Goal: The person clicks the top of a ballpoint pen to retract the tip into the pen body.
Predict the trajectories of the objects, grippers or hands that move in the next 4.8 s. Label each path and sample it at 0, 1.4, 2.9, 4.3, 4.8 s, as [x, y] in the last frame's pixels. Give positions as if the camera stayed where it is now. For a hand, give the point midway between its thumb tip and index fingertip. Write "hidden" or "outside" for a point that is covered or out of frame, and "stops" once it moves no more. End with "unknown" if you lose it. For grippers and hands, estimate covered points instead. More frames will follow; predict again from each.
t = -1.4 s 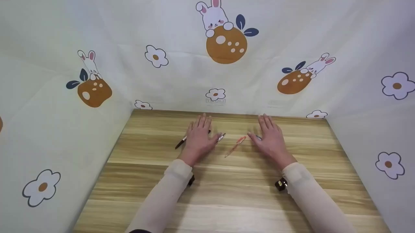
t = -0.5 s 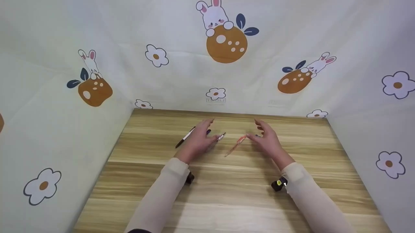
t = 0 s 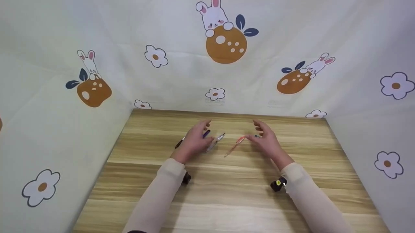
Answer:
left hand: [210, 131] [196, 133] [183, 140] stops
right hand: [248, 129] [235, 129] [221, 127] [213, 128] [213, 128]

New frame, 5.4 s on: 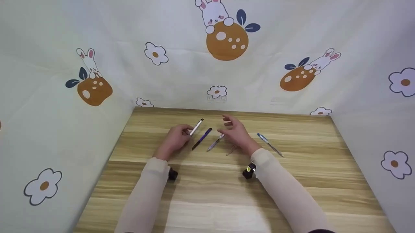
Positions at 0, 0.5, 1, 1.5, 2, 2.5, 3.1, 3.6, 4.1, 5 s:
white pen with black grip: [193, 132] [202, 131] [212, 131] [220, 132] [225, 135] [228, 136] [230, 135] stops
left hand: [190, 136] [199, 135] [209, 136] [216, 138] [221, 140] [225, 141] [228, 141] stops
right hand: [218, 124] [221, 122] [226, 120] stops

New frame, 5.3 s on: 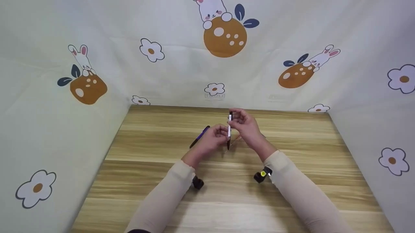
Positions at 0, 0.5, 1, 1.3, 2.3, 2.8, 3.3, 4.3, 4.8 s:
white pen with black grip: [230, 131] [228, 131] [221, 131] [216, 130] [204, 129] [197, 130] [191, 131] [185, 132] [184, 133]
left hand: [227, 137] [225, 138] [218, 137] [213, 136] [200, 134] [194, 135] [188, 136] [181, 135] [179, 135]
right hand: [226, 118] [225, 118] [223, 119] [221, 119] [212, 120] [207, 121] [204, 121] [197, 124] [197, 124]

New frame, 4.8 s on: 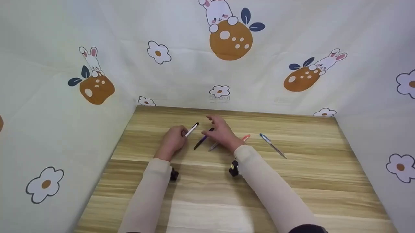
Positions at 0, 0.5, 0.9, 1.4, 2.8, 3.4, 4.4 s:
purple pen with black grip: [204, 138] [204, 138] [204, 138] [204, 138] [205, 138] [205, 138] [215, 134]
left hand: [184, 136] [185, 137] [186, 135] [196, 138] [200, 143] [201, 142] [212, 139]
right hand: [202, 126] [203, 126] [205, 127] [210, 128] [216, 131] [217, 132] [227, 126]

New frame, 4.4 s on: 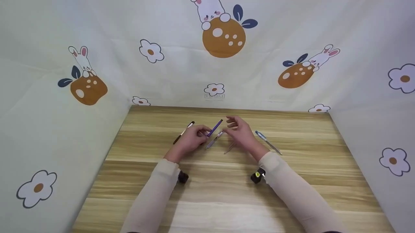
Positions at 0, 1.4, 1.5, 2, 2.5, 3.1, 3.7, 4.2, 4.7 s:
purple pen with black grip: [211, 133] [223, 133] [224, 134] [228, 135] [230, 135] stops
left hand: [207, 137] [220, 139] [221, 140] [223, 141] [227, 141] stops

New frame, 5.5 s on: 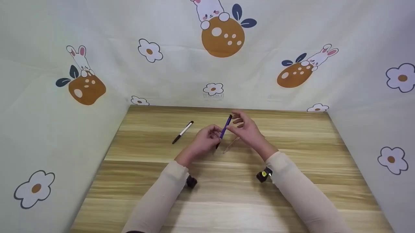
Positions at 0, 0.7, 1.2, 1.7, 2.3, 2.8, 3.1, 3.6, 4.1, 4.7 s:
purple pen with black grip: [223, 132] [214, 132] [207, 132] [203, 133] [198, 133] stops
left hand: [219, 139] [208, 138] [203, 137] [198, 138] [194, 137] [192, 138] [192, 138] [192, 139] [192, 138] [204, 139]
right hand: [226, 121] [222, 123] [218, 124] [214, 125] [211, 125] [211, 125] [212, 125] [212, 125] [216, 126] [222, 129]

